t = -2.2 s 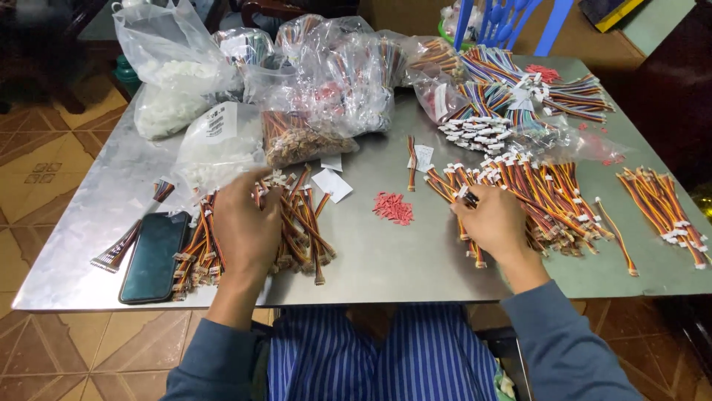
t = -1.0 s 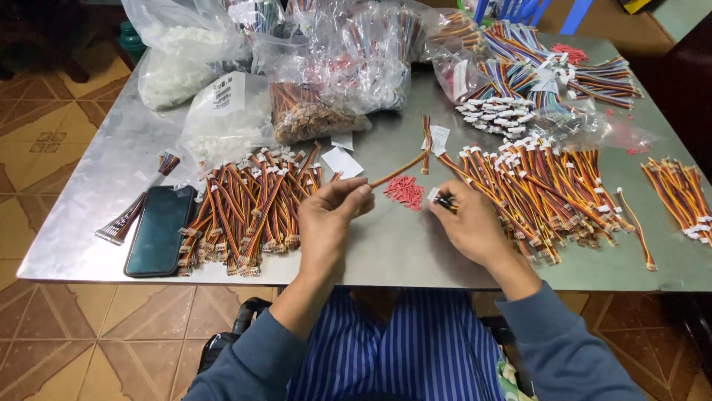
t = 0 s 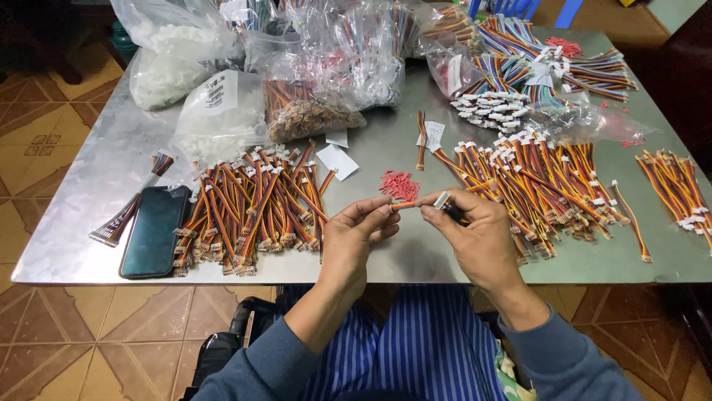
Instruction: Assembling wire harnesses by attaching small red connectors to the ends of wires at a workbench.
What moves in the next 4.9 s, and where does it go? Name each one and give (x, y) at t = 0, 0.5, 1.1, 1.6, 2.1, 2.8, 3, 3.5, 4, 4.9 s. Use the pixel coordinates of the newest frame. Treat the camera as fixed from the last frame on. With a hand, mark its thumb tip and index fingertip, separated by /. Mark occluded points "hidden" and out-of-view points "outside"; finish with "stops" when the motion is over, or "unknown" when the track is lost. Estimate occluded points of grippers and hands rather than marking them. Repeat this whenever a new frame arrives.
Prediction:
black tool with white connector tip: (448, 206) (442, 209) (429, 210) (422, 214) (424, 212) (430, 217) (421, 220) (411, 217) (412, 217) (486, 174)
orange and brown wire harness: (428, 199) (415, 208) (408, 210) (405, 210) (405, 210) (409, 214) (406, 216) (427, 210) (427, 208) (306, 199)
left hand: (389, 209)/(388, 201) (395, 209)/(394, 201) (397, 212)/(396, 204) (398, 212)/(396, 205) (400, 210)/(399, 204) (405, 213)/(405, 206) (401, 210)/(402, 202) (401, 215)/(401, 205) (406, 216)/(408, 208) (284, 172)/(291, 153)
right hand: (422, 209)/(421, 203) (413, 213)/(413, 203) (414, 211)/(408, 192) (412, 217)/(402, 202) (403, 215)/(400, 204) (400, 220)/(413, 223) (401, 215)/(400, 213) (414, 216)/(426, 234) (409, 221)/(423, 239) (478, 179)/(486, 175)

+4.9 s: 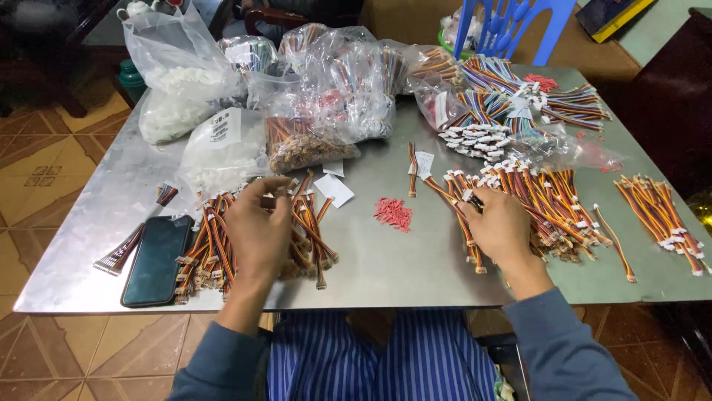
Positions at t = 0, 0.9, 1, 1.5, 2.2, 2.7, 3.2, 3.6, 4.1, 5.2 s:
black tool with white connector tip: (473, 199) (439, 203) (429, 203) (426, 212) (448, 224) (426, 236) (422, 237) (413, 249) (405, 240) (416, 243)
orange and brown wire harness: (447, 196) (377, 211) (372, 203) (368, 203) (414, 217) (402, 233) (401, 237) stops
left hand: (282, 201)/(289, 183) (350, 209)/(352, 202) (345, 206)/(346, 199) (347, 207)/(342, 196) (382, 231)/(379, 225) (390, 237)/(390, 229) (398, 238)/(400, 229) (396, 236)/(399, 229) (388, 233)/(391, 227) (387, 226)/(393, 230)
right hand: (465, 204)/(472, 201) (429, 211)/(429, 208) (423, 215)/(424, 209) (432, 219)/(427, 213) (423, 227)/(418, 219) (406, 238)/(403, 227) (396, 245)/(400, 235) (399, 241)/(393, 236) (406, 245)/(417, 258) (407, 249)/(424, 263)

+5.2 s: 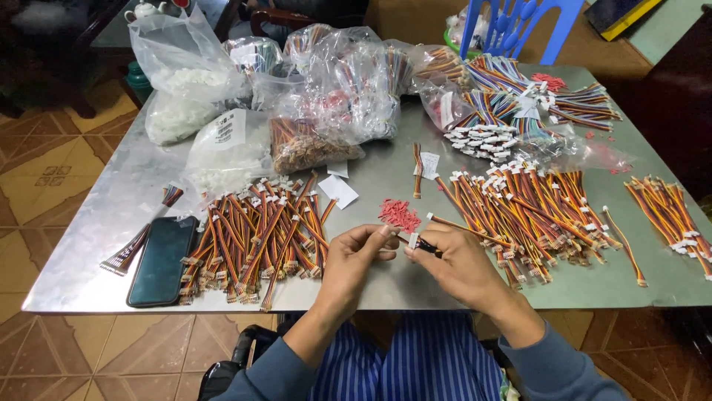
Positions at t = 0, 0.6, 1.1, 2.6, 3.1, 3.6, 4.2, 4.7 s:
black tool with white connector tip: (422, 244) (414, 243) (472, 215) (428, 209) (474, 219) (424, 244) (427, 236) (422, 231)
orange and brown wire harness: (403, 239) (388, 250) (302, 220) (285, 221) stops
orange and brown wire harness: (469, 231) (469, 231) (451, 225) (380, 197) (401, 215) (406, 232) stops
left hand: (392, 226)/(398, 230) (380, 225)/(388, 239) (276, 178)/(288, 196) (349, 205)/(345, 197) (369, 215)/(362, 210) (390, 232)/(390, 225) (403, 235)/(404, 228) (390, 230)/(391, 224)
right hand: (413, 250)/(429, 264) (387, 258)/(397, 264) (457, 226)/(473, 238) (422, 214)/(418, 204) (454, 213)/(446, 215) (417, 247)/(412, 232) (400, 242)/(406, 237) (400, 247)/(403, 229)

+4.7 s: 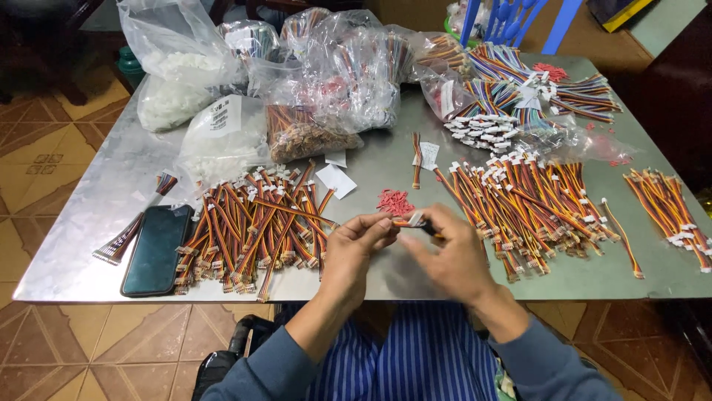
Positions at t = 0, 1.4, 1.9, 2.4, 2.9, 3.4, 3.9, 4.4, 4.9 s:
black tool with white connector tip: (423, 223) (431, 218) (484, 195) (427, 216) (410, 217) (395, 219) (451, 218) (445, 227) (430, 233)
orange and brown wire harness: (405, 224) (394, 227) (312, 223) hidden hidden hidden hidden hidden hidden
orange and brown wire harness: (456, 198) (456, 198) (460, 195) (367, 194) (366, 162) (388, 169) (422, 196) (415, 227) (410, 231)
left hand: (390, 221)/(392, 215) (363, 209)/(368, 198) (304, 180)/(308, 162) (327, 184)/(348, 181) (354, 206)/(352, 185) (359, 204)/(354, 193) (382, 219)/(377, 209) (395, 229)/(396, 218) (405, 233)/(407, 225)
right hand: (401, 239)/(404, 221) (412, 228)/(418, 236) (474, 205)/(483, 210) (417, 226)/(417, 219) (402, 223)/(399, 222) (397, 225)/(394, 220) (418, 228)/(417, 218) (412, 232)/(415, 222) (403, 238)/(406, 235)

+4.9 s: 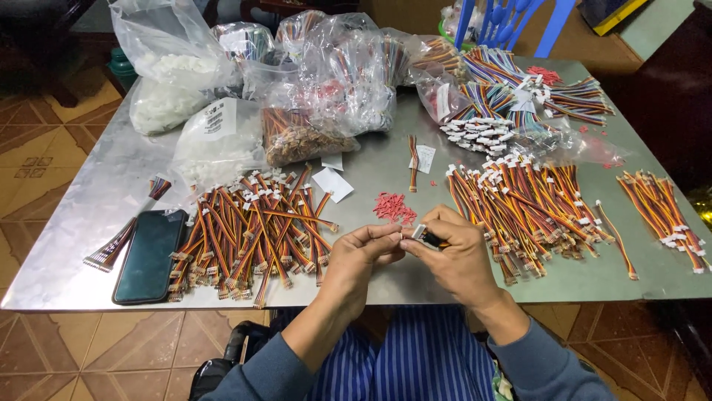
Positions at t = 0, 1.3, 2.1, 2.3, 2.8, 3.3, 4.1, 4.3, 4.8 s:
black tool with white connector tip: (426, 235) (410, 241) (417, 242) (463, 206) (469, 207) (447, 207) (434, 222) (463, 203) (448, 216)
orange and brown wire harness: (407, 234) (406, 234) (397, 238) (335, 240) hidden hidden hidden hidden hidden
orange and brown wire harness: hidden hidden hidden hidden (450, 209) (374, 259) (395, 250) (409, 230) (411, 218)
left hand: (401, 236)/(403, 227) (401, 234)/(402, 227) (386, 219)/(391, 212) (308, 192)/(321, 180) (311, 190)/(327, 172) (360, 219)/(367, 204) (360, 231)/(367, 235) (373, 232)/(379, 223) (381, 221)/(381, 213)
right hand: (399, 240)/(403, 237) (414, 241)/(423, 260) (396, 253)/(409, 266) (446, 216)/(453, 218) (465, 216)/(474, 229) (427, 223)/(428, 220) (427, 231)/(426, 219) (453, 211)/(443, 203) (423, 220)/(420, 215)

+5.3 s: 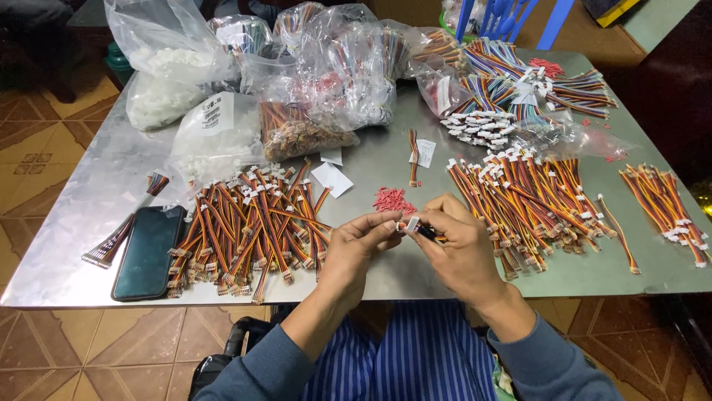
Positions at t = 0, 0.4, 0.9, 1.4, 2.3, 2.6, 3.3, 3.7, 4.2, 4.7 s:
black tool with white connector tip: (421, 227) (423, 230) (425, 221) (411, 229) (424, 231) (423, 229) (411, 240) (443, 214) (494, 193) (439, 212)
orange and brown wire harness: (405, 226) (406, 230) (407, 223) (407, 226) (406, 227) (429, 258) (413, 266) (365, 230) (296, 219) hidden
orange and brown wire harness: hidden hidden hidden hidden hidden hidden hidden hidden (472, 194) (402, 218)
left hand: (399, 222)/(401, 212) (400, 224)/(403, 215) (394, 221)/(394, 212) (405, 228)/(406, 219) (391, 215)/(395, 217) (394, 212)/(395, 219) (376, 219)/(379, 229) (322, 180)/(330, 198) (264, 178)/(251, 170) (379, 209)/(383, 208)
right hand: (407, 225)/(405, 218) (402, 231)/(408, 230) (415, 229)/(415, 234) (413, 233)/(428, 251) (411, 241)/(429, 256) (405, 240)/(426, 257) (396, 251)/(407, 259) (417, 237)/(423, 226) (490, 198)/(497, 213) (425, 226)/(438, 230)

